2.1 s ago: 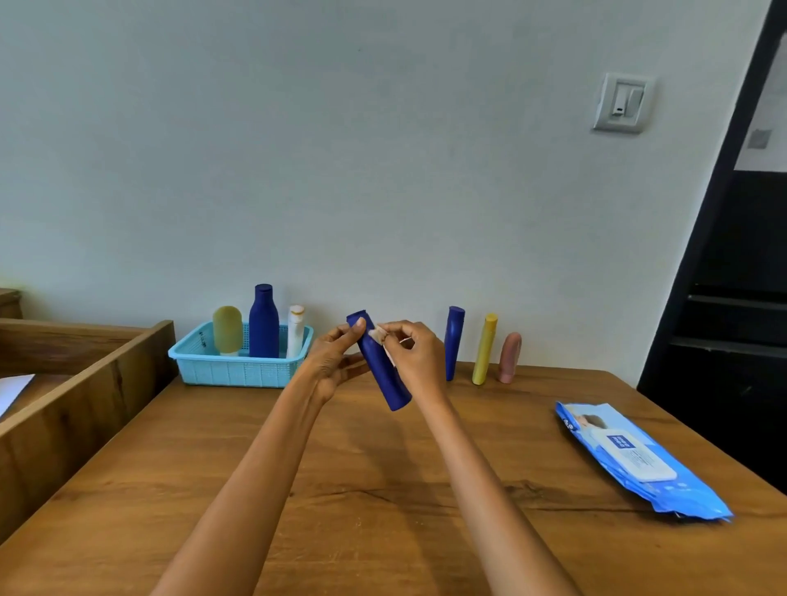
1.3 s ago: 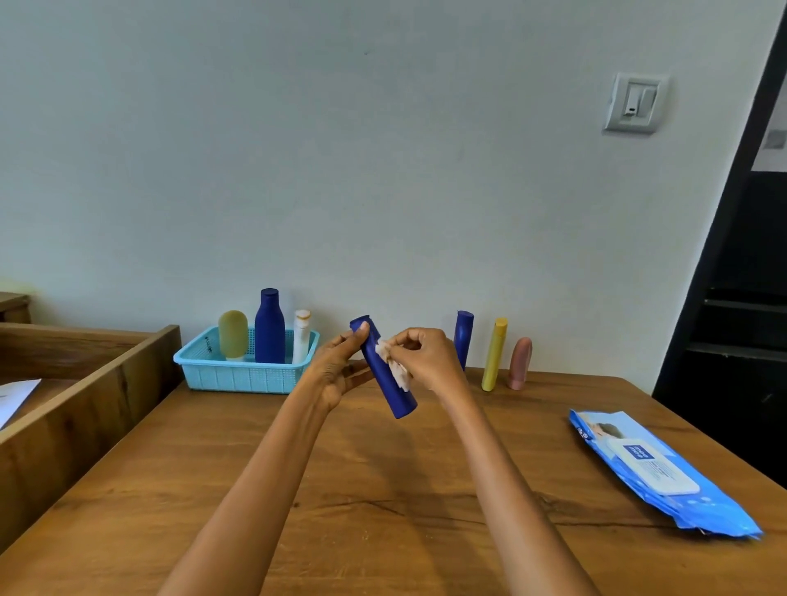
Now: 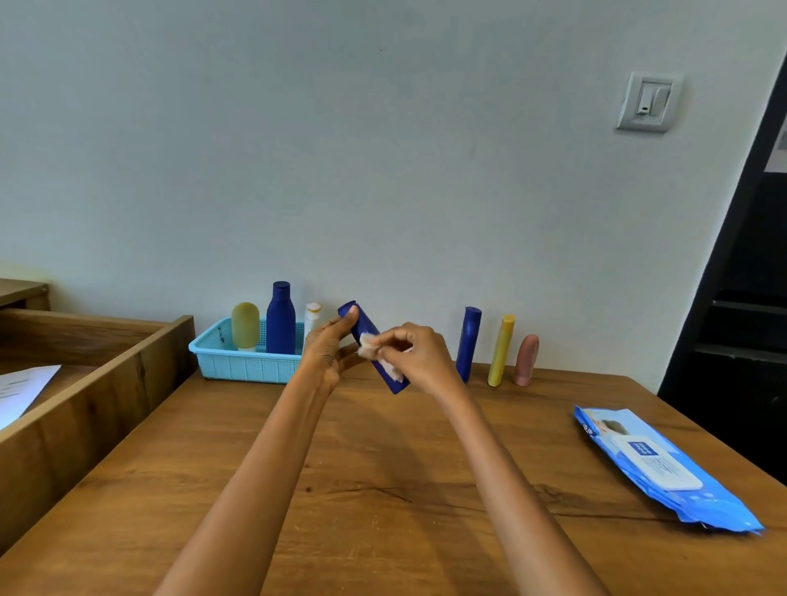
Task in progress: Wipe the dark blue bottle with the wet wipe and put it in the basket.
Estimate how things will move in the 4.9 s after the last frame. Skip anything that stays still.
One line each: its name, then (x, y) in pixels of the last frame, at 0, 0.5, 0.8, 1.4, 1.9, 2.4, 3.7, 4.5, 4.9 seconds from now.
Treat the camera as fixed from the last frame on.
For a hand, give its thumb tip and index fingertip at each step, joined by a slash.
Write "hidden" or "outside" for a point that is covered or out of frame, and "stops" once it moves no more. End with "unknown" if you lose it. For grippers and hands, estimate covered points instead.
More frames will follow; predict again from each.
dark blue bottle: (373, 348) (393, 373) (401, 369) (362, 344) (405, 374) (392, 368) (373, 357) (397, 381) (394, 371)
white wet wipe: (375, 351) (396, 336) (392, 324) (389, 366) (409, 348) (413, 346) (386, 354) (397, 348) (390, 357)
left hand: (361, 311)/(356, 319) (390, 329)/(391, 340) (393, 326)/(395, 335) (347, 313)/(334, 320) (392, 332)/(394, 339) (380, 324)/(386, 329) (355, 320)/(357, 315) (390, 338)/(397, 332) (382, 329)/(381, 324)
right hand: (370, 346)/(367, 341) (398, 327)/(394, 324) (398, 323)/(395, 315) (394, 361)/(388, 354) (406, 336)/(398, 326) (393, 352)/(396, 356) (384, 349)/(381, 365) (395, 342)/(398, 321) (391, 355)/(389, 334)

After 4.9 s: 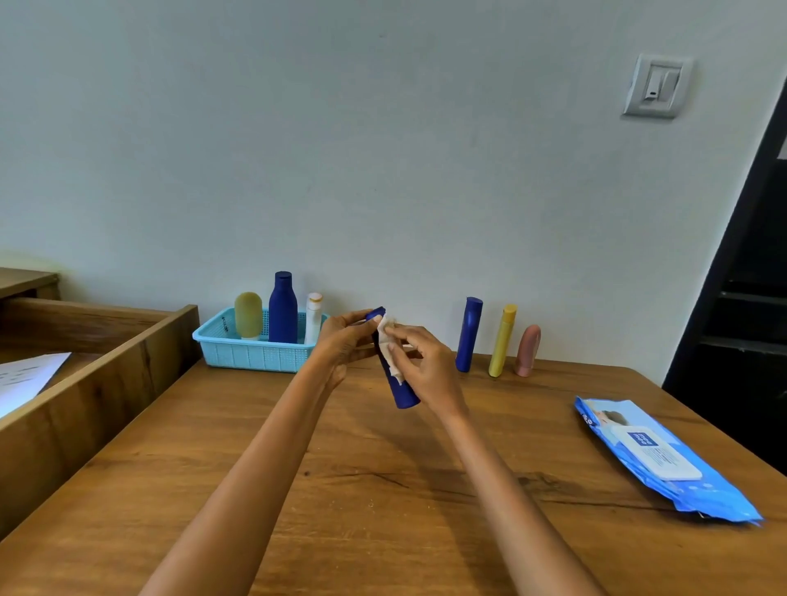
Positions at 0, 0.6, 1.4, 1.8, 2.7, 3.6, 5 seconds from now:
dark blue bottle: (392, 360) (375, 339) (380, 344) (391, 351) (387, 351) (363, 337) (360, 333)
white wet wipe: (389, 345) (398, 357) (400, 350) (376, 308) (376, 315) (367, 330) (398, 358)
left hand: (381, 318)/(380, 313) (357, 304)/(355, 298) (360, 308)/(363, 300) (374, 313)/(381, 302) (375, 314)/(375, 312) (342, 307)/(338, 304) (338, 295)/(336, 297)
right hand: (389, 344)/(388, 323) (394, 345)/(385, 338) (401, 336)/(388, 329) (395, 328)/(380, 311) (389, 347)/(377, 311) (378, 357)/(370, 329) (398, 359)/(392, 340)

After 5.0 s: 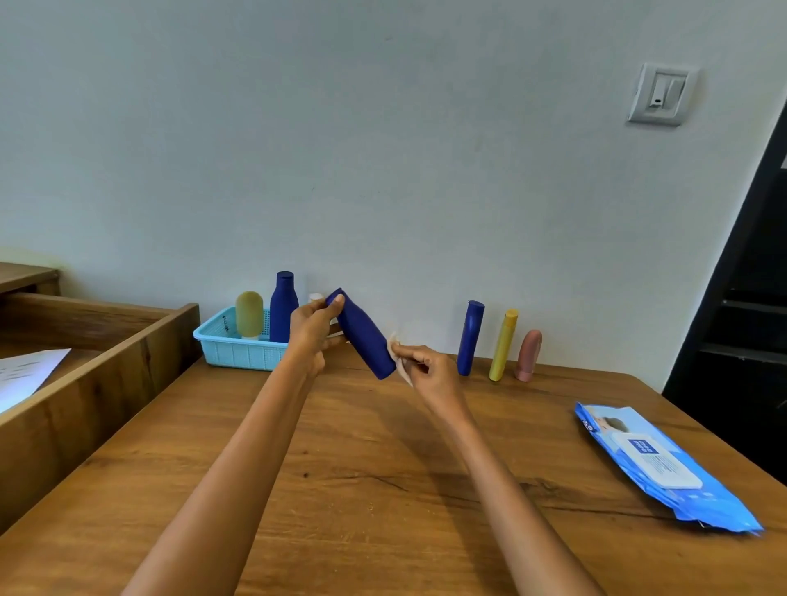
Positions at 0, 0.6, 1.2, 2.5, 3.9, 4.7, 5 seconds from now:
dark blue bottle: (362, 334) (391, 361) (368, 340) (374, 355) (390, 366) (384, 378) (374, 361)
white wet wipe: (400, 360) (391, 343) (379, 366) (399, 351) (392, 341) (389, 343) (383, 352)
left hand: (340, 296)/(338, 298) (383, 315)/(386, 314) (352, 307)/(344, 311) (367, 314)/(356, 319) (375, 318)/(382, 323) (388, 331)/(381, 330) (368, 317)/(361, 317)
right hand: (400, 362)/(394, 342) (398, 331)/(398, 320) (387, 354)/(392, 343) (395, 343)/(394, 333) (392, 325)/(390, 321) (397, 334)/(404, 326) (383, 342)/(386, 343)

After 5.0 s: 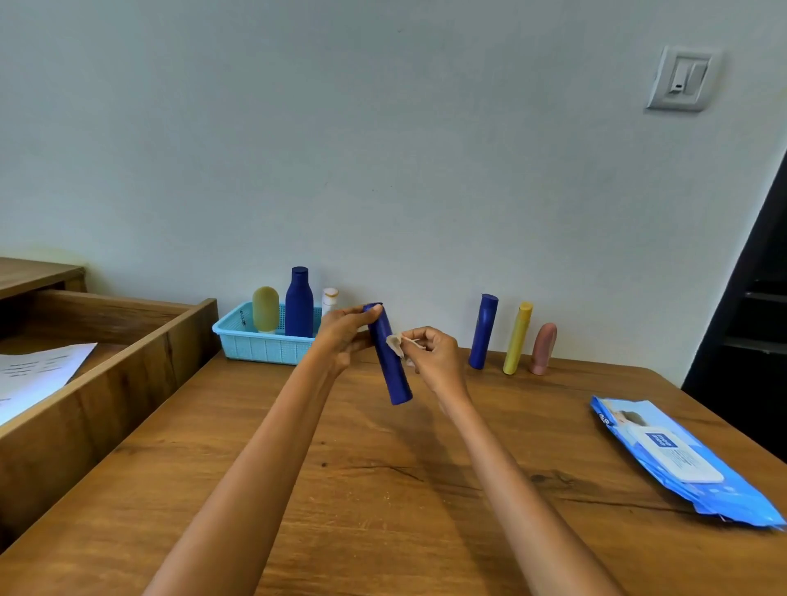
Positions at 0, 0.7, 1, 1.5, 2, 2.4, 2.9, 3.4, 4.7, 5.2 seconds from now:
dark blue bottle: (389, 354) (285, 292) (258, 294) (257, 310) stops
dark blue bottle: (483, 331) (483, 331) (483, 331) (483, 331) (483, 331) (483, 331) (482, 332) (471, 317) (426, 327) (431, 335)
white wet wipe: (397, 345) (340, 310) (299, 293) (297, 307) (323, 316) (467, 344) (516, 325) (513, 316) (427, 287) (435, 298)
left hand: (382, 310)/(375, 311) (276, 257)/(268, 246) (258, 263)/(250, 249) (257, 285)/(247, 273) (275, 277)/(263, 264) (429, 325)/(423, 313) (493, 315)/(470, 302) (478, 298)/(466, 291) (422, 281)/(426, 282) (428, 288)/(430, 291)
right hand: (397, 336)/(400, 336) (350, 300)/(349, 293) (311, 287)/(310, 277) (309, 303)/(307, 290) (333, 312)/(336, 301) (481, 339)/(477, 331) (525, 324)/(527, 321) (519, 321)/(524, 312) (429, 288)/(429, 282) (434, 285)/(434, 282)

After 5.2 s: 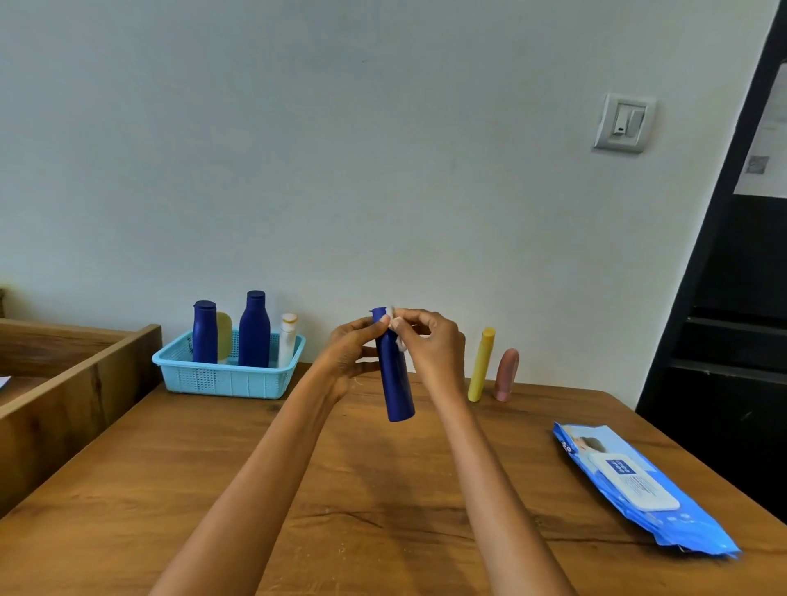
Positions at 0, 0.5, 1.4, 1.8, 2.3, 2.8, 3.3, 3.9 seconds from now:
dark blue bottle: (392, 365) (386, 356) (359, 340) (366, 346) (365, 350) (394, 378) (376, 350) (384, 368)
white wet wipe: (396, 327) (390, 329) (394, 363) (371, 362) (378, 367) (394, 319) (392, 358) (409, 340)
left hand: (389, 316)/(392, 318) (378, 311)/(378, 313) (344, 302)/(343, 305) (352, 308)/(352, 309) (354, 310)/(350, 311) (393, 331)/(401, 331) (364, 311)/(366, 309) (388, 322)/(393, 317)
right hand: (395, 313)/(395, 310) (386, 321)/(387, 318) (386, 351)/(384, 347) (361, 352)/(361, 347) (369, 362)/(369, 356) (403, 306)/(401, 302) (385, 336)/(389, 343) (410, 318)/(404, 313)

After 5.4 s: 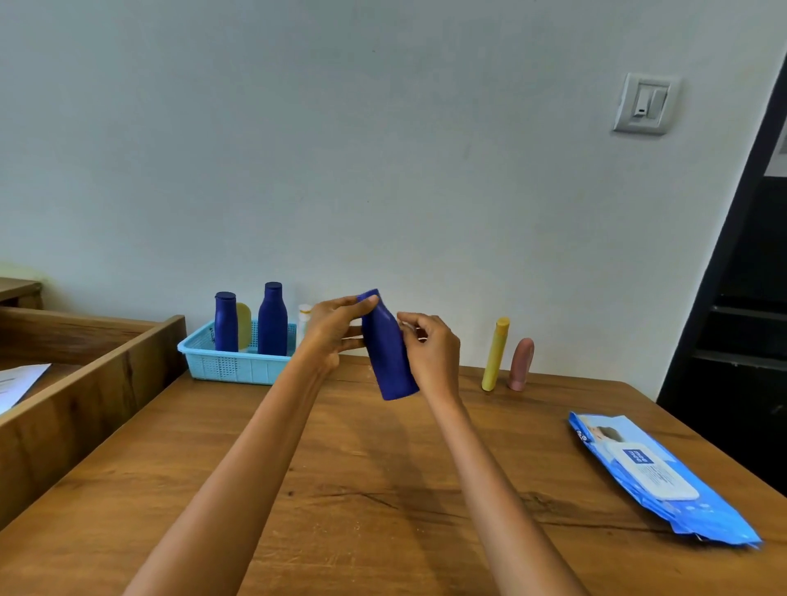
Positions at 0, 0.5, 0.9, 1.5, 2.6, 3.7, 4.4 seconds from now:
dark blue bottle: (385, 345) (391, 355) (374, 351) (391, 350) (386, 338) (384, 336) (376, 331)
white wet wipe: (403, 324) (405, 313) (390, 314) (401, 325) (384, 311) (373, 324) (376, 332)
left hand: (377, 298)/(370, 297) (391, 307)/(395, 301) (392, 300)/(386, 297) (391, 298)/(394, 299) (369, 290)/(373, 292) (362, 288)/(370, 290) (356, 286)/(359, 289)
right hand: (405, 323)/(402, 314) (407, 309)/(406, 297) (397, 309)/(397, 294) (403, 315)/(399, 316) (386, 319)/(385, 310) (377, 321)/(373, 312) (379, 325)/(376, 318)

